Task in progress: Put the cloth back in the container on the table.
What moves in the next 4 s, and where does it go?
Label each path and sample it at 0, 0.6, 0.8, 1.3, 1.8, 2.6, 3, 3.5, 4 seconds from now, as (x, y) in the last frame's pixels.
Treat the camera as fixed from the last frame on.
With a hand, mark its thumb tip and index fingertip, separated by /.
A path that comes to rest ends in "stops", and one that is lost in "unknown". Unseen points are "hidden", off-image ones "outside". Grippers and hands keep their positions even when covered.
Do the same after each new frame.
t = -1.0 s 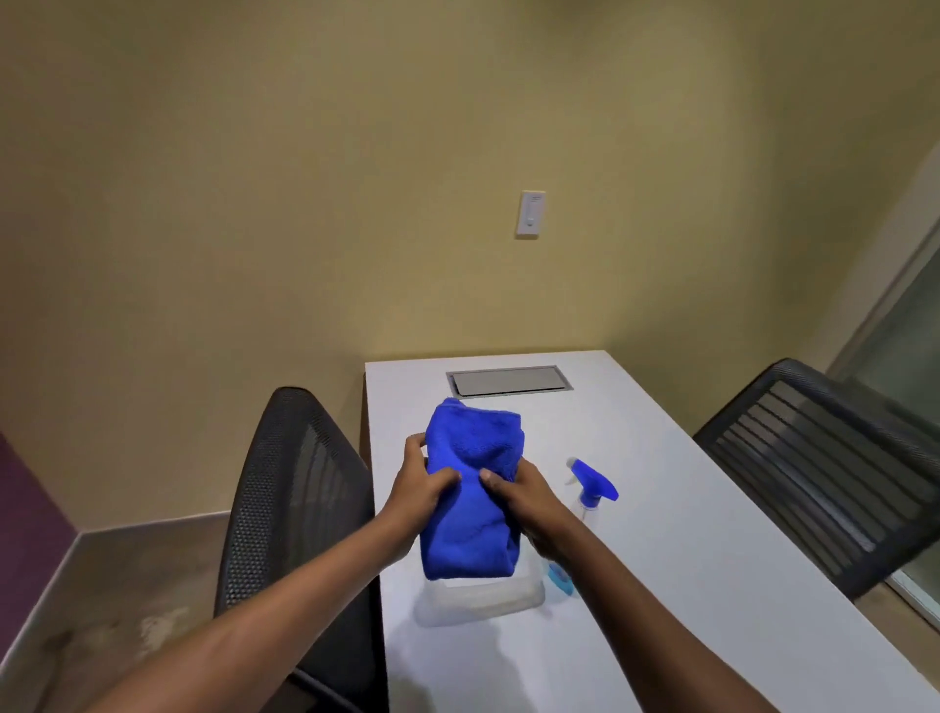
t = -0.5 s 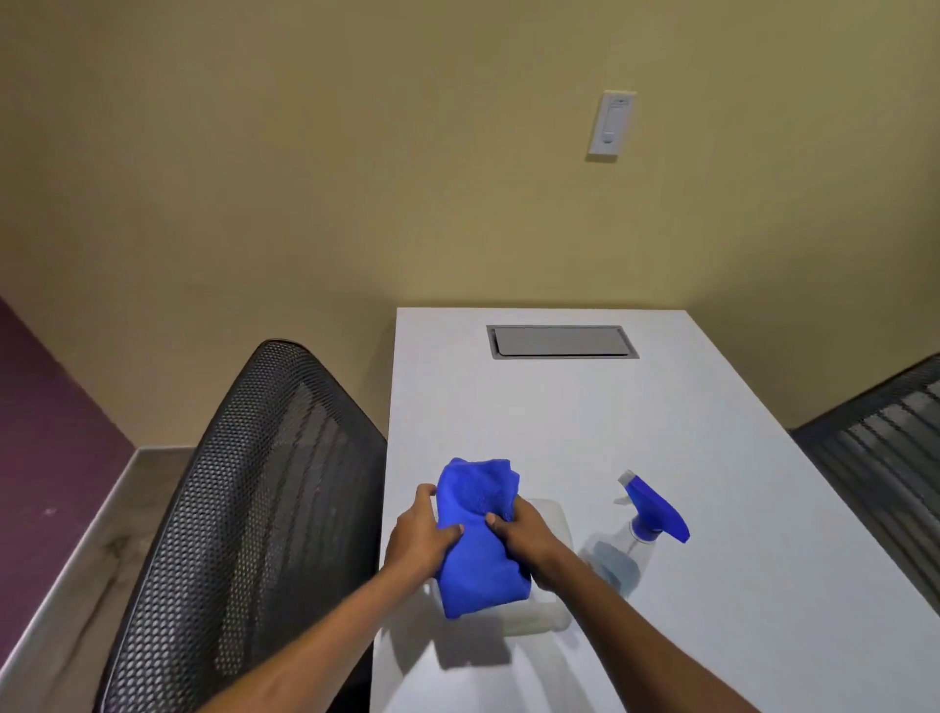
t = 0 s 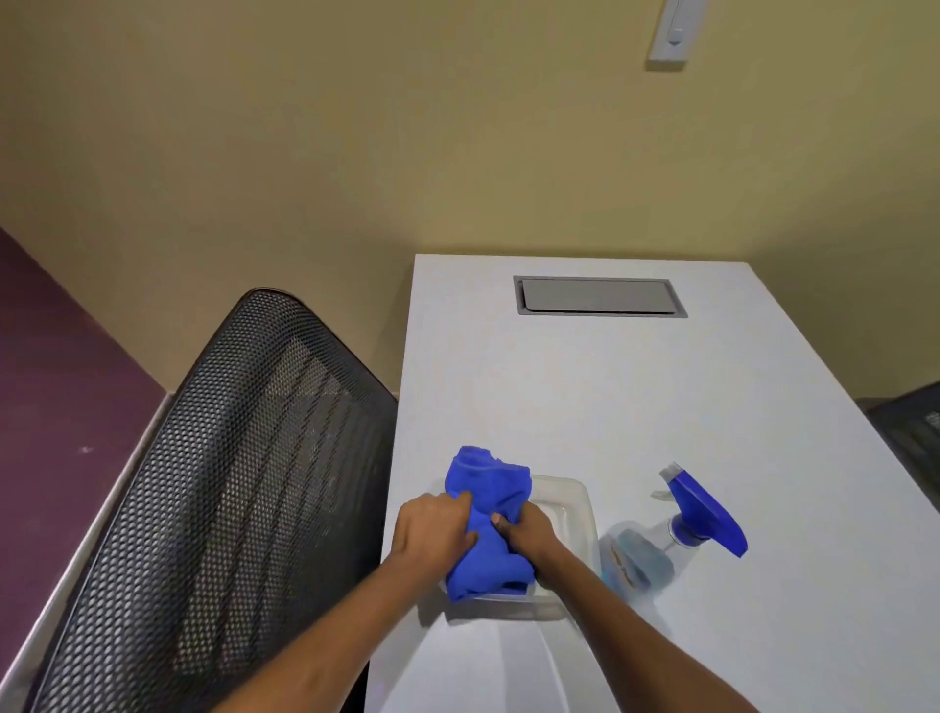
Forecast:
spray bottle with blue trigger head: (667, 540) (667, 540) (667, 540) (667, 540) (667, 540) (660, 543) (658, 539) (646, 495) (587, 518)
left hand: (475, 523)/(458, 500) (479, 528)/(470, 510) (479, 533)/(468, 509) (478, 537)/(472, 517) (517, 547)/(500, 509) (567, 581)/(525, 516) (552, 574)/(511, 508) (540, 558)/(488, 488) (524, 546)/(482, 486)
right hand: (494, 517)/(489, 514) (498, 520)/(504, 504) (483, 528)/(484, 510) (471, 540)/(480, 516) (520, 528)/(525, 503) (617, 561)/(682, 534) (622, 540)/(656, 523) (592, 497)/(644, 489) (556, 524)/(596, 516)

